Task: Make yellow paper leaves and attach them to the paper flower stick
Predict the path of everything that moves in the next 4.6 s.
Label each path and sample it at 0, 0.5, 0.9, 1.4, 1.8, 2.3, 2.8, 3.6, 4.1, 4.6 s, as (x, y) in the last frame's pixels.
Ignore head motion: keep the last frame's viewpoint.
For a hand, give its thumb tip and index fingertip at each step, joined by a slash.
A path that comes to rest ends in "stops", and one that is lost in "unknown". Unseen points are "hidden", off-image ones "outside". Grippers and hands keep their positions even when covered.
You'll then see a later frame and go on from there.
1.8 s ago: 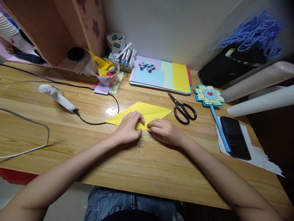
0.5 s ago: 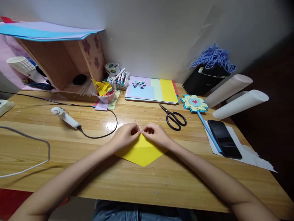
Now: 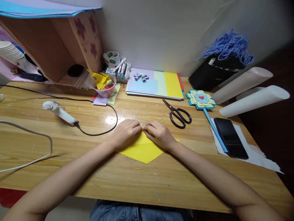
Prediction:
yellow folded paper sheet: (144, 145) (144, 146) (144, 145) (145, 146) (144, 145) (144, 145) (144, 145) (146, 144) (143, 145) (143, 127)
black scissors: (176, 114) (176, 114) (176, 114) (176, 114) (176, 114) (176, 114) (176, 114) (182, 113) stops
left hand: (139, 130)/(139, 130) (138, 136)/(139, 134) (138, 137)/(141, 134) (139, 136)/(140, 134) (138, 135)/(139, 133) (140, 136)/(140, 134) (137, 137)/(138, 136) (142, 131)/(141, 130) (142, 130)/(141, 130) (139, 144)/(144, 141)
right hand: (146, 131)/(144, 131) (147, 134)/(145, 134) (148, 133)/(145, 132) (150, 131)/(146, 131) (149, 133)/(144, 131) (148, 133)/(144, 132) (148, 133)/(150, 134) (161, 123)/(161, 122) (147, 130)/(147, 130) (160, 148)/(150, 154)

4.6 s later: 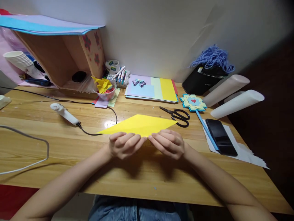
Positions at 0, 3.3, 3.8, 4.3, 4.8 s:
right hand: (156, 142)/(147, 147) (147, 132)/(145, 132) (147, 132)/(145, 133) (146, 132)/(145, 133) (151, 133)/(148, 134)

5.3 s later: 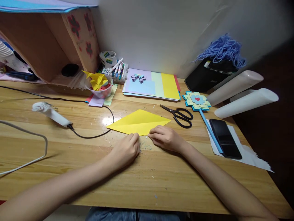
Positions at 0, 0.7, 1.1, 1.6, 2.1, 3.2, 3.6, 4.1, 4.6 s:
yellow folded paper sheet: (139, 123) (140, 123) (152, 145) (145, 148) stops
left hand: (138, 144)/(138, 146) (140, 140)/(141, 136) (146, 140)/(146, 141) (141, 132)/(142, 135) (139, 135)/(140, 134) (142, 143)/(145, 134) (143, 144)/(141, 139) (140, 140)/(138, 141) (139, 135)/(138, 135)
right hand: (152, 139)/(149, 139) (150, 136)/(148, 136) (161, 138)/(159, 139) (148, 133)/(147, 134) (148, 134)/(147, 135) (151, 137)/(150, 137) (154, 138)/(150, 135) (151, 136)/(150, 133) (151, 135)/(151, 136)

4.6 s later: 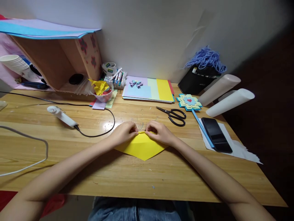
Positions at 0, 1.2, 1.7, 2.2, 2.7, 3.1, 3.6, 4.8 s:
yellow folded paper sheet: (142, 145) (140, 121) (140, 121) (141, 122) (141, 122) (140, 120) (140, 120) (149, 149)
left hand: (137, 132)/(136, 133) (140, 133)/(138, 134) (139, 130)/(135, 132) (137, 131)/(134, 130) (133, 132)/(134, 130) (139, 134)/(139, 134) (139, 131)/(139, 132) (144, 131)/(141, 135)
right hand: (148, 132)/(148, 133) (145, 132)/(146, 133) (145, 130)/(148, 130) (147, 129)/(153, 129) (151, 128)/(153, 127) (146, 134)/(143, 135) (146, 131)/(145, 132) (155, 133)/(153, 135)

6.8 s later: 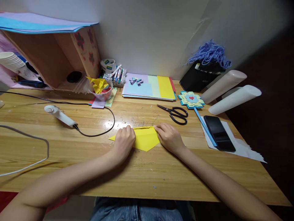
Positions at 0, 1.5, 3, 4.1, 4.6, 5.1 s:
yellow folded paper sheet: (144, 138) (143, 119) (140, 122) (142, 122) (141, 122) (143, 128)
left hand: (127, 133)/(128, 136) (140, 127)/(143, 126) (135, 130)/(133, 128) (124, 133)/(130, 130) (122, 133)/(130, 130) (139, 129)/(140, 130)
right hand: (158, 131)/(154, 129) (150, 127)/(148, 128) (147, 129)/(152, 127) (157, 126)/(157, 124) (147, 131)/(144, 130) (149, 128)/(145, 126)

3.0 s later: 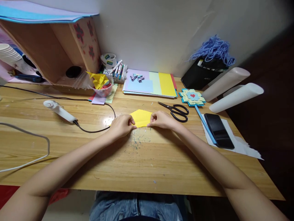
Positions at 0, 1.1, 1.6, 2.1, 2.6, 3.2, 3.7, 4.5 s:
yellow folded paper sheet: (141, 118) (142, 119) (141, 119) (144, 124) (141, 135) stops
left hand: (136, 127)/(133, 125) (125, 129)/(131, 127) (123, 129)/(131, 127) (141, 125)/(141, 126) (139, 124)/(137, 129) (136, 124)/(136, 126) (136, 129)/(138, 127) (130, 132)/(132, 126)
right hand: (148, 126)/(153, 124) (158, 123)/(158, 121) (148, 127)/(144, 127) (151, 124)/(146, 123) (146, 124)/(145, 126) (144, 123)/(143, 124) (147, 126)/(144, 125) (150, 126)/(145, 124)

